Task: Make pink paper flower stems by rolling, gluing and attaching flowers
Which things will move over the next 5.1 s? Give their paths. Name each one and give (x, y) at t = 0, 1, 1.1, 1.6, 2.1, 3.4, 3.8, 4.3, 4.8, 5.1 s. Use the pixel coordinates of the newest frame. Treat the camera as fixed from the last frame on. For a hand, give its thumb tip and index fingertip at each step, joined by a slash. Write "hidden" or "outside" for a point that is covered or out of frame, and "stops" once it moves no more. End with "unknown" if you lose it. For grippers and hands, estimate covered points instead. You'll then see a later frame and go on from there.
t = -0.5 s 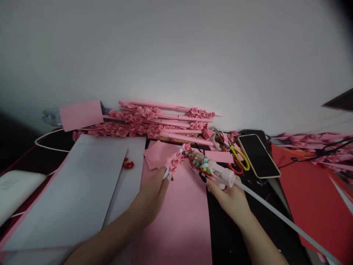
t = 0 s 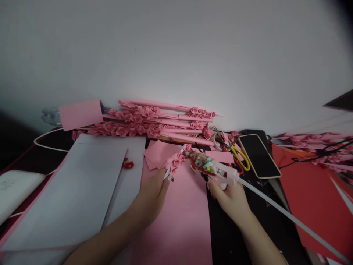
long translucent glue stick: (292, 219) (292, 220) (292, 219) (290, 222) (292, 206) (290, 196) (292, 204) (275, 186) (283, 191) (290, 198)
left hand: (169, 177)/(168, 185) (169, 178)/(170, 184) (169, 178)/(171, 184) (170, 178)/(169, 186) (173, 179)/(174, 189) stops
right hand: (208, 178)/(213, 191) (207, 178)/(206, 184) (207, 178)/(206, 184) (208, 178)/(207, 184) (208, 175)/(213, 191) (207, 175)/(214, 193) (206, 177)/(211, 184) (206, 174)/(212, 190) stops

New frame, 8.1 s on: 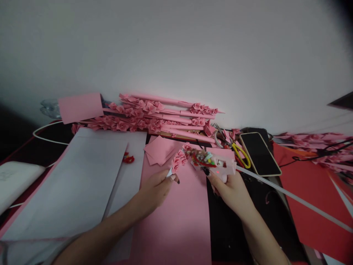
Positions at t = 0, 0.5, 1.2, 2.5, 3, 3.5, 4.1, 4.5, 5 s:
pink decorated hot glue gun: (215, 163) (216, 161) (216, 157) (215, 160) (213, 161) (213, 161) (212, 161) (212, 159) (223, 160)
white paper stem with pink roses: (178, 160) (175, 154) (175, 150) (199, 156) (201, 157) (199, 156) (200, 157) (196, 153) (199, 151)
long translucent glue stick: (293, 197) (286, 191) (275, 189) (295, 187) (296, 186) (294, 193) (292, 197) (274, 184) (302, 193)
left hand: (176, 175)/(175, 182) (175, 170)/(165, 181) (198, 188)/(187, 178) (210, 189)/(202, 180) (208, 190)/(201, 182) (208, 189)/(202, 183) (208, 190)/(202, 182) (209, 187)/(205, 173) (208, 183)/(203, 177)
right hand: (208, 171)/(209, 178) (209, 172)/(210, 179) (215, 166)/(209, 162) (242, 159)/(240, 173) (239, 159)/(236, 176) (235, 160)/(228, 172) (232, 160)/(229, 177) (211, 164)/(212, 162) (215, 164)/(215, 174)

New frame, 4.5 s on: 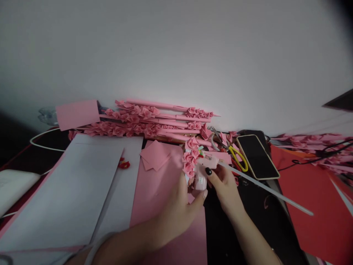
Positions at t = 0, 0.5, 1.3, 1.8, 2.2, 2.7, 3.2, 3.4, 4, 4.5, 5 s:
pink decorated hot glue gun: (207, 163) (218, 164) (215, 166) (214, 165) (214, 165) (214, 165) (212, 167) (213, 167) (217, 166) (216, 167) (219, 166)
white paper stem with pink roses: (190, 158) (194, 156) (177, 157) (178, 158) (178, 157) (178, 157) (178, 157) (180, 160) stops
long translucent glue stick: (268, 188) (295, 198) (284, 192) (282, 193) (283, 192) (284, 192) (283, 190) (285, 192) stops
left hand: (203, 192)/(200, 178) (202, 188)/(198, 182) (175, 180)/(169, 183) (176, 183)/(169, 186) stops
right hand: (205, 168)/(207, 166) (209, 169)/(210, 179) (203, 171)/(205, 179) (203, 172)/(205, 179) (205, 170)/(207, 179) (205, 171)/(209, 182) (203, 174)/(205, 182) (204, 173)/(207, 182) (208, 171)/(209, 179) (206, 173)/(206, 181) (208, 171)/(212, 182)

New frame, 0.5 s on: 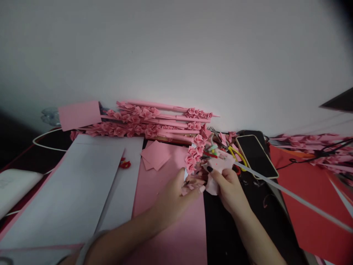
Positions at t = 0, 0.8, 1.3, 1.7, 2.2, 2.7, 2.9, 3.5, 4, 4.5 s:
white paper stem with pink roses: (194, 155) (177, 156) (179, 157) (179, 157) (178, 157) (178, 156) (180, 159) stops
long translucent glue stick: (292, 196) (282, 190) (280, 190) (281, 190) (282, 190) (281, 188) (282, 190) stops
left hand: (202, 187)/(198, 181) (175, 179)/(169, 182) (176, 182)/(170, 185) stops
right hand: (209, 168)/(210, 178) (203, 170)/(205, 178) (203, 171)/(204, 178) (205, 169)/(206, 178) (205, 170)/(208, 181) (203, 173)/(205, 181) (204, 172)/(206, 181) (208, 170)/(209, 178) (205, 172)/(206, 180) (208, 170)/(211, 181)

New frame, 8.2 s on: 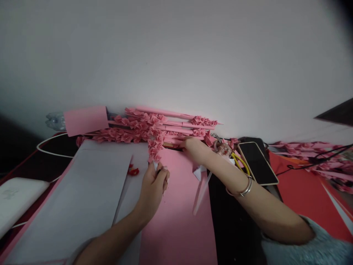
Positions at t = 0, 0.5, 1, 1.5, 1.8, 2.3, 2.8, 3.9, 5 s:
white paper stem with pink roses: (156, 146) (156, 148) (158, 149) (160, 149) (166, 150) (173, 154) (173, 154) (186, 163) (198, 173)
small pink paper rose: hidden hidden hidden (188, 160) (189, 177) (185, 182) (186, 181) (205, 174) (212, 166)
left hand: (168, 168)/(162, 174) (168, 169)/(161, 174) (170, 170)/(163, 176) (171, 171)/(164, 176) (180, 175)/(174, 177) (186, 179)/(179, 169) (187, 180)/(179, 173) (179, 181)/(176, 192) (179, 193)/(182, 194)
right hand: (184, 148)/(180, 148) (183, 148)/(179, 147) (179, 144)/(177, 146) (190, 162)/(187, 160) (191, 180)/(190, 177) (190, 185)/(187, 181) (194, 183)/(190, 181) (212, 179)/(210, 180) (218, 175)/(215, 176)

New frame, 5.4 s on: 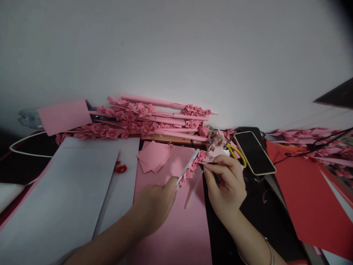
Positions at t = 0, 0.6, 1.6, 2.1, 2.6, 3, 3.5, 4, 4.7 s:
white paper stem with pink roses: (190, 166) (190, 167) (184, 164) (184, 163) (173, 154) (173, 149) (187, 166) (187, 171) (188, 170)
small pink paper rose: (202, 157) (200, 156) (194, 153) (192, 152) (178, 142) (181, 140) (199, 158) (199, 164) (199, 164)
left hand: (169, 191)/(172, 192) (168, 191)/(171, 195) (169, 186)/(172, 189) (171, 186)/(171, 190) (169, 175)/(169, 183) (165, 167)/(172, 169) (170, 184)/(178, 189) (172, 185)/(180, 192) (173, 178)/(170, 187)
right hand: (208, 167)/(205, 167) (207, 166)/(203, 166) (202, 168)/(196, 159) (200, 168)/(194, 157) (202, 171)/(199, 156) (213, 168)/(207, 160) (217, 165)/(214, 150) (204, 163)/(204, 151) (203, 160)/(207, 151)

